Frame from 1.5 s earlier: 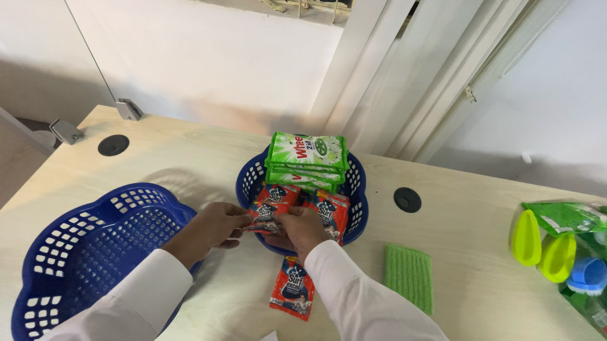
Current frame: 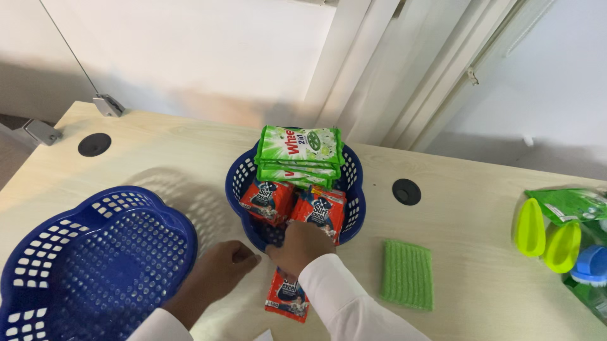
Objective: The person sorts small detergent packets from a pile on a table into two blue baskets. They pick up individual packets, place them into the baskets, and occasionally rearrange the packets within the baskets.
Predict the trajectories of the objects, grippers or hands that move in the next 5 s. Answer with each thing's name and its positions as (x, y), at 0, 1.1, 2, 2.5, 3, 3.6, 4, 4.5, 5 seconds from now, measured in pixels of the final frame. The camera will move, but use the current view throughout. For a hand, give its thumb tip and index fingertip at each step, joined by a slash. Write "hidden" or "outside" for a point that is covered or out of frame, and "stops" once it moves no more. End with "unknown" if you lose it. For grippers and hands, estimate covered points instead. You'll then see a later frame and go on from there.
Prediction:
red Surf Excel sachet: (287, 293) (268, 280) (257, 207) (265, 197) (254, 196) stops
left hand: (257, 260)/(247, 262) (244, 282)/(250, 283) (237, 205)/(236, 202) (247, 202)/(249, 189) (303, 206)/(300, 200) (453, 232)/(434, 221) (519, 259)/(496, 234) (547, 261)/(526, 237) (589, 279)/(576, 255)
right hand: (272, 249)/(292, 253) (281, 286)/(284, 282) (263, 216)/(268, 214) (276, 204)/(281, 192) (328, 194)/(324, 195) (504, 237)/(504, 228) (549, 262)/(572, 249) (564, 273)/(591, 259) outside

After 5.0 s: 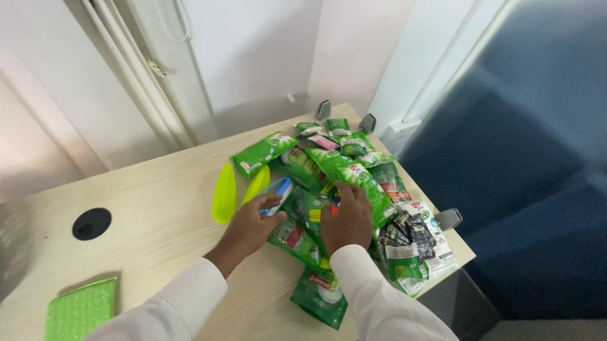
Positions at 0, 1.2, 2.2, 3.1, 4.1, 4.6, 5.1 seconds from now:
green Wheel detergent packet: (363, 189) (334, 157) (26, 284) outside outside outside outside
left hand: (284, 215)/(279, 198) (255, 211)/(250, 198) (0, 289)/(5, 274) outside outside outside outside
right hand: (326, 205)/(338, 183) (344, 166)/(348, 166) (23, 278)/(52, 245) outside outside outside outside

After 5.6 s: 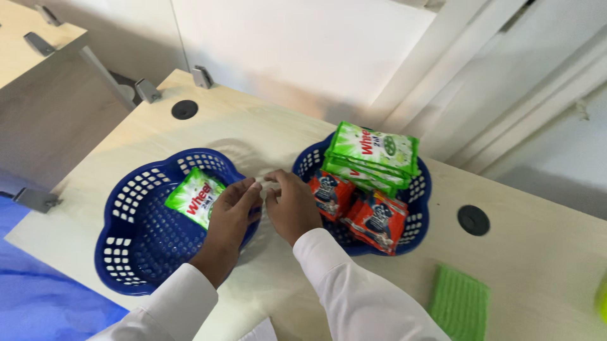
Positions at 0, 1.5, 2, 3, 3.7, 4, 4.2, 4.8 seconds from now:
green Wheel detergent packet: outside outside outside outside (456, 228) (379, 209) (334, 203) (250, 189)
left hand: (255, 187)/(256, 183) outside outside outside (448, 211)/(437, 201) (366, 190)/(364, 184) (320, 184)/(320, 179) (232, 175)/(237, 173)
right hand: (268, 190)/(268, 178) outside outside outside (503, 251)/(494, 238) (406, 224)/(403, 209) (355, 214)/(355, 197) (269, 192)/(272, 181)

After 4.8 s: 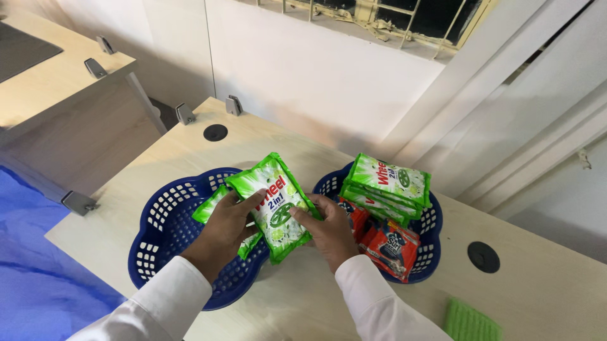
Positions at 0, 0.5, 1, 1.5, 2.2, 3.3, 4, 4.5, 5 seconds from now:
green Wheel detergent packet: (276, 206) (245, 202) (229, 204) (227, 215) (220, 212) hidden hidden hidden hidden
left hand: (261, 192)/(265, 190) (224, 188)/(233, 192) (210, 197)/(217, 199) (210, 209)/(218, 211) (264, 203)/(254, 193) outside outside outside outside
right hand: (294, 210)/(296, 200) (269, 207)/(273, 190) (256, 210)/(262, 193) (252, 223)/(256, 201) (288, 206)/(298, 192) outside outside outside outside

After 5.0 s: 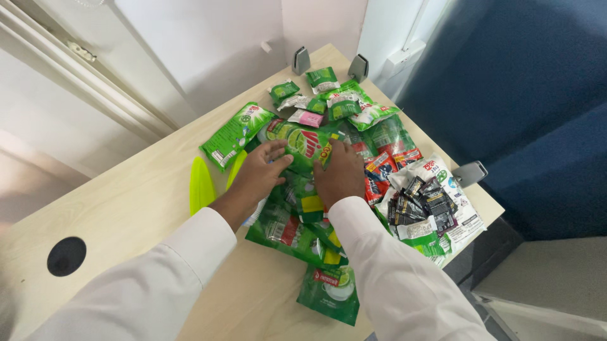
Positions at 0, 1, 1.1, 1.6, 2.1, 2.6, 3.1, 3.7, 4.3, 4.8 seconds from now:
green Vim dishwash pouch: (300, 144) (269, 149) (248, 149) (55, 260) outside outside outside outside outside outside
left hand: (289, 158)/(285, 144) (240, 168)/(244, 153) (219, 175)/(223, 156) (41, 268)/(89, 221) outside outside outside outside outside (41, 206)/(47, 187)
right hand: (316, 163)/(331, 139) (278, 138)/(279, 138) (258, 139)/(266, 131) (21, 214)/(52, 200) outside outside (15, 228)/(13, 214) (32, 233)/(29, 207) (48, 229)/(52, 192) (150, 185)/(169, 152)

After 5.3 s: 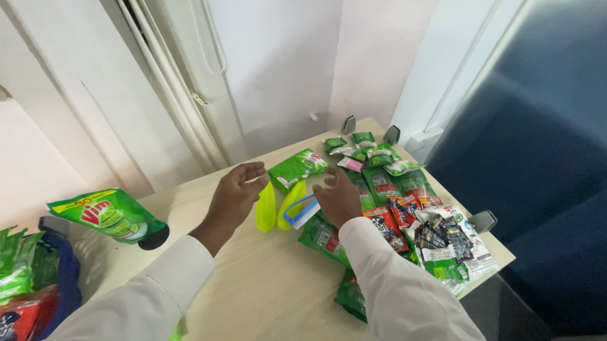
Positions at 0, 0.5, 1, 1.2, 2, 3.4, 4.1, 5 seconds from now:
green Wheel detergent packet: (298, 168) (298, 168) (304, 165) (305, 167) (310, 173) (215, 213) (58, 288) outside
left hand: (265, 177)/(262, 167) (278, 181)/(276, 169) (309, 185)/(301, 167) (312, 189)/(305, 171) (298, 177)/(287, 168) (192, 189)/(200, 198) (5, 269)/(28, 264) outside
right hand: (315, 187)/(329, 169) (322, 190)/(335, 171) (329, 186)/(341, 171) (324, 186)/(337, 170) (313, 172)/(319, 165) (228, 195)/(226, 199) (48, 285)/(76, 263) outside

